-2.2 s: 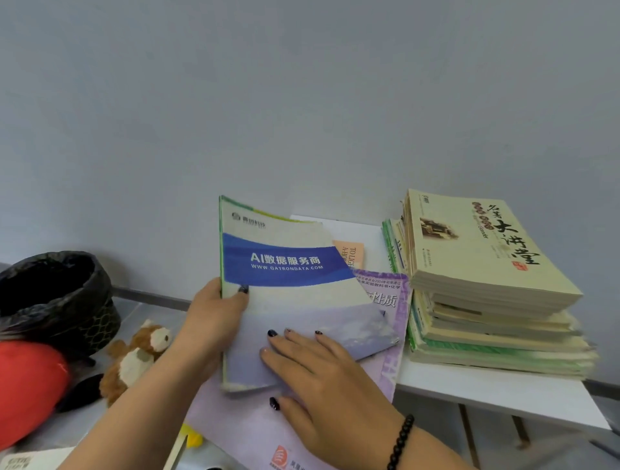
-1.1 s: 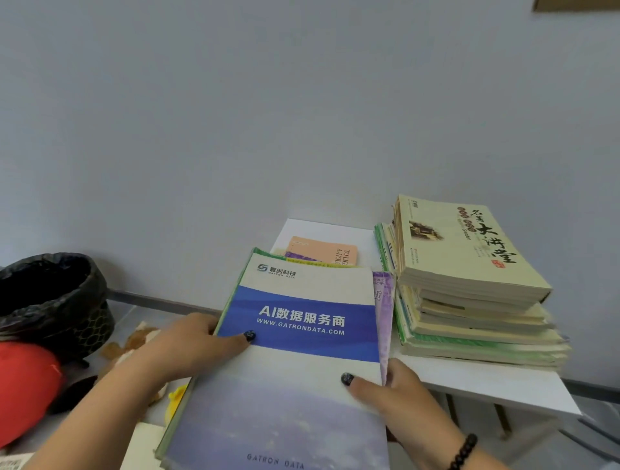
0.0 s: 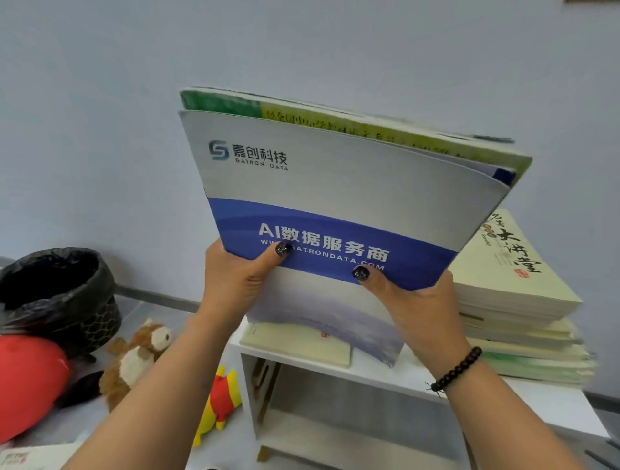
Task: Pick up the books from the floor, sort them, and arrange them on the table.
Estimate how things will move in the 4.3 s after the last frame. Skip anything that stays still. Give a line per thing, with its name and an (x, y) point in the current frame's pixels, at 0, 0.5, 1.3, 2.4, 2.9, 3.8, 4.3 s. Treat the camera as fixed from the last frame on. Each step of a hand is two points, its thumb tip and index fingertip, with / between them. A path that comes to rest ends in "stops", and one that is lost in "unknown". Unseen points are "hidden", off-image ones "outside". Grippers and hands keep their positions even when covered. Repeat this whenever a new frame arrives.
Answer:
bundle of large books with blue-and-white AI brochure cover: (334, 233) (341, 244) (294, 328) (344, 405) (344, 388) (365, 369) (301, 314)
pink notebook bundled with cream notebook: (295, 341) (295, 341) hidden (344, 272) (346, 262) (288, 311) (340, 285)
left hand: (284, 235)/(259, 222) (278, 262)/(262, 252) (252, 305)/(256, 309) (312, 266)/(284, 278) (326, 266)/(293, 271) (257, 276)/(259, 297) (292, 256)/(306, 258)
right hand: (366, 276)/(384, 250) (367, 322)/(371, 272) (317, 336)/(325, 317) (373, 422)/(366, 395) (375, 402)/(370, 382) (353, 340)/(340, 343) (444, 314)/(401, 302)

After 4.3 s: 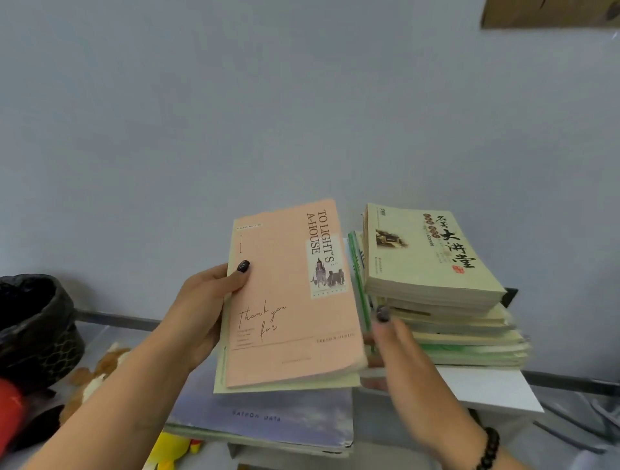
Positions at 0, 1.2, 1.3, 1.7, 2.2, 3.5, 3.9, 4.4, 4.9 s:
pink notebook bundled with cream notebook: (291, 294) (452, 234) (453, 241) (437, 243) (432, 250) (275, 281) (277, 298) (285, 310) (286, 308)
bundle of thick cream books with picture and calligraphy: (426, 252) (426, 252) (426, 252) (409, 257) (360, 208) (271, 192) (271, 342) (284, 361) (281, 360)
bundle of thin cream calligraphy booklets: (436, 314) (436, 314) (436, 314) (436, 314) (436, 314) (436, 314) (436, 314) (436, 314) (423, 251)
left hand: (248, 268)/(262, 270) (347, 260)/(359, 269) (362, 258)/(371, 268) (369, 258)/(376, 272) (401, 254)/(393, 257) (268, 282)/(256, 268) (270, 275)/(259, 308) (278, 290)/(264, 321) (279, 288)/(262, 320)
right hand: (379, 313)/(352, 305) (474, 227)/(467, 227) (474, 235)/(466, 240) (455, 238)/(451, 246) (447, 237)/(446, 241) (274, 313)/(307, 267) (286, 297)/(289, 299) (308, 280)/(328, 274) (372, 293)/(402, 251)

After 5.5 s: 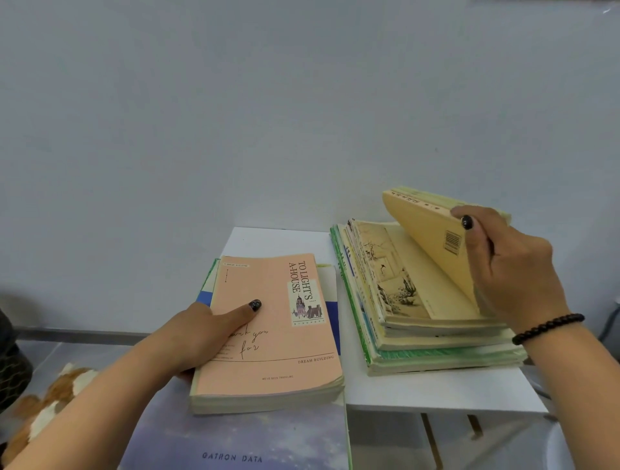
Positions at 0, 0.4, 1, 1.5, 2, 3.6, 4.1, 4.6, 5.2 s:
pink notebook bundled with cream notebook: (268, 325) (252, 333) (204, 329) (244, 195) (271, 227) hidden (380, 251) (383, 254) (394, 266)
bundle of thick cream books with picture and calligraphy: (268, 403) (260, 405) (256, 285) (252, 159) (266, 197) hidden (457, 301) (456, 310) (462, 321)
bundle of thin cream calligraphy booklets: (446, 237) (293, 261) (255, 319) (262, 279) (267, 303) hidden (436, 235) (439, 238) (454, 249)
left hand: (256, 299)/(236, 334) (229, 271)/(239, 330) (253, 316)/(248, 316) (253, 296)/(211, 227) (267, 292)/(220, 239) unknown
right hand: (476, 214)/(457, 214) (271, 282)/(275, 277) (242, 274)/(277, 237) (272, 246)/(302, 208) (282, 284)/(307, 256) unknown

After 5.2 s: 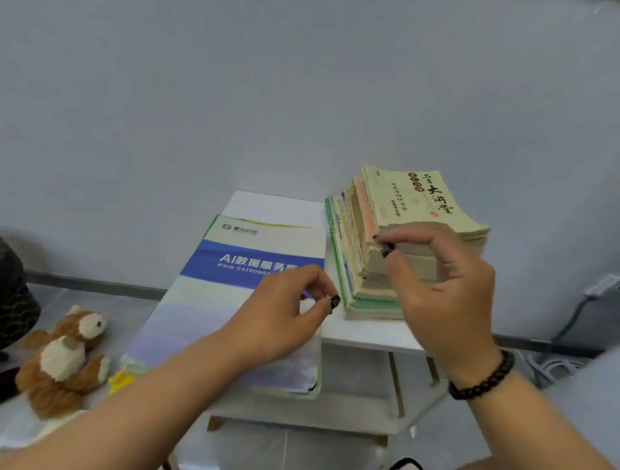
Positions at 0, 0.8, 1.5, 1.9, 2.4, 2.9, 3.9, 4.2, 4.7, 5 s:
left hand: (331, 298)/(339, 300) outside outside outside outside unknown
right hand: (389, 249)/(380, 241) outside outside outside outside outside outside outside outside outside

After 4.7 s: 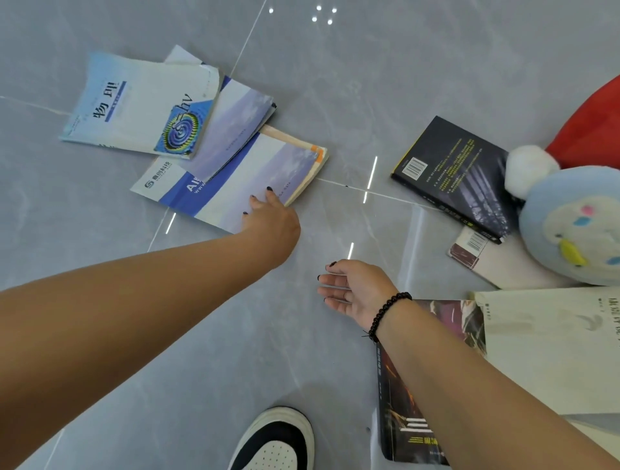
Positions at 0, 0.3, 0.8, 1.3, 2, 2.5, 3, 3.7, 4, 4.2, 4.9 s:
AI brochure bundled with orange-edged book: (237, 184) (241, 197) (267, 227) (272, 221) (288, 265) (312, 339) (289, 317) (337, 340) (337, 340) (342, 346) (343, 342)
light blue physics textbook bundled with brochure: (145, 107) (145, 107) (145, 107) (149, 104) (210, 166) (281, 225) (277, 232) (397, 277) (407, 293) (418, 296) (408, 284)
left hand: (276, 231)/(282, 194) (268, 263)/(291, 217) (249, 215)/(230, 188) (218, 177)/(189, 151) (244, 246)/(260, 211) (327, 286)/(338, 269) (216, 202)/(199, 205) (345, 189)/(335, 188) (440, 206)/(465, 178) (434, 213)/(475, 166) (446, 202)/(460, 189)
right hand: (328, 267)/(324, 270) (338, 232)/(331, 248) (319, 248)/(320, 250) (316, 238)/(320, 244) (333, 232)/(322, 244) (353, 280)/(367, 282) (356, 281)/(363, 277) (431, 345)/(441, 344) (429, 358)/(444, 353) (428, 356)/(444, 353) (435, 347)/(442, 347)

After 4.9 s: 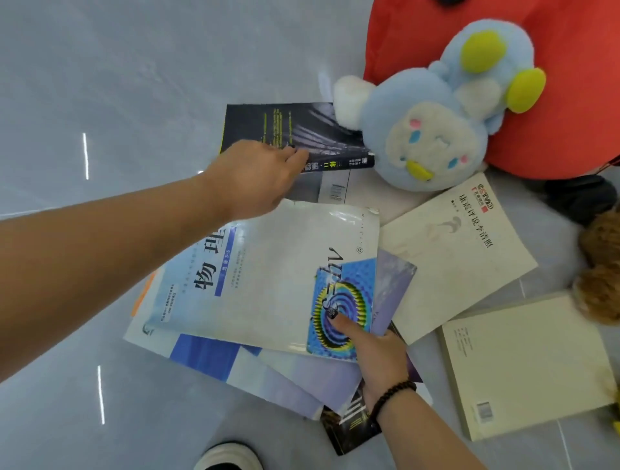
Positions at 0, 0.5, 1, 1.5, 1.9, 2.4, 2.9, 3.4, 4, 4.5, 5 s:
AI brochure bundled with orange-edged book: (232, 365) (271, 390) (227, 373) (198, 304) (196, 285) (187, 282) (180, 272) (174, 263) (168, 258) (168, 257) (147, 238)
light blue physics textbook bundled with brochure: (271, 276) (189, 277) (179, 273) (224, 169) (233, 159) (226, 154) (216, 153) (213, 150) (229, 147) (221, 148) (203, 156)
black paperback with forest cover: (295, 138) (281, 276) (275, 282) (260, 258) (258, 247) (255, 246) (245, 240) (232, 234) (309, 254) (308, 249) (255, 166)
Three-Body paperback with colorful space cover: (354, 422) (354, 422) (354, 422) (354, 422) (344, 395) (334, 403) (338, 447) (345, 367) (222, 251) (219, 251) (170, 195)
off-white book with red corner logo: (457, 254) (457, 254) (457, 254) (457, 254) (457, 254) (457, 254) (457, 254) (457, 254) (449, 257) (440, 296) (296, 283)
left hand: (281, 170)/(290, 151) (266, 354)/(279, 328) (242, 363)/(262, 371) (245, 279)/(216, 287) (236, 268)/(207, 271) (224, 274)/(197, 270) (216, 268)/(181, 263) (218, 265)/(191, 257) (216, 258)/(191, 255) (212, 255)/(182, 258) (208, 267)/(192, 258)
right hand: (327, 320)/(338, 313) (375, 289)/(358, 287) (339, 322)/(339, 307) (277, 357)/(288, 393) (361, 353)/(395, 355) (358, 384)/(385, 387) (400, 440)/(404, 345) (405, 330)/(386, 272) (326, 257)/(334, 222) (358, 295)/(375, 261) (264, 166)/(314, 206)

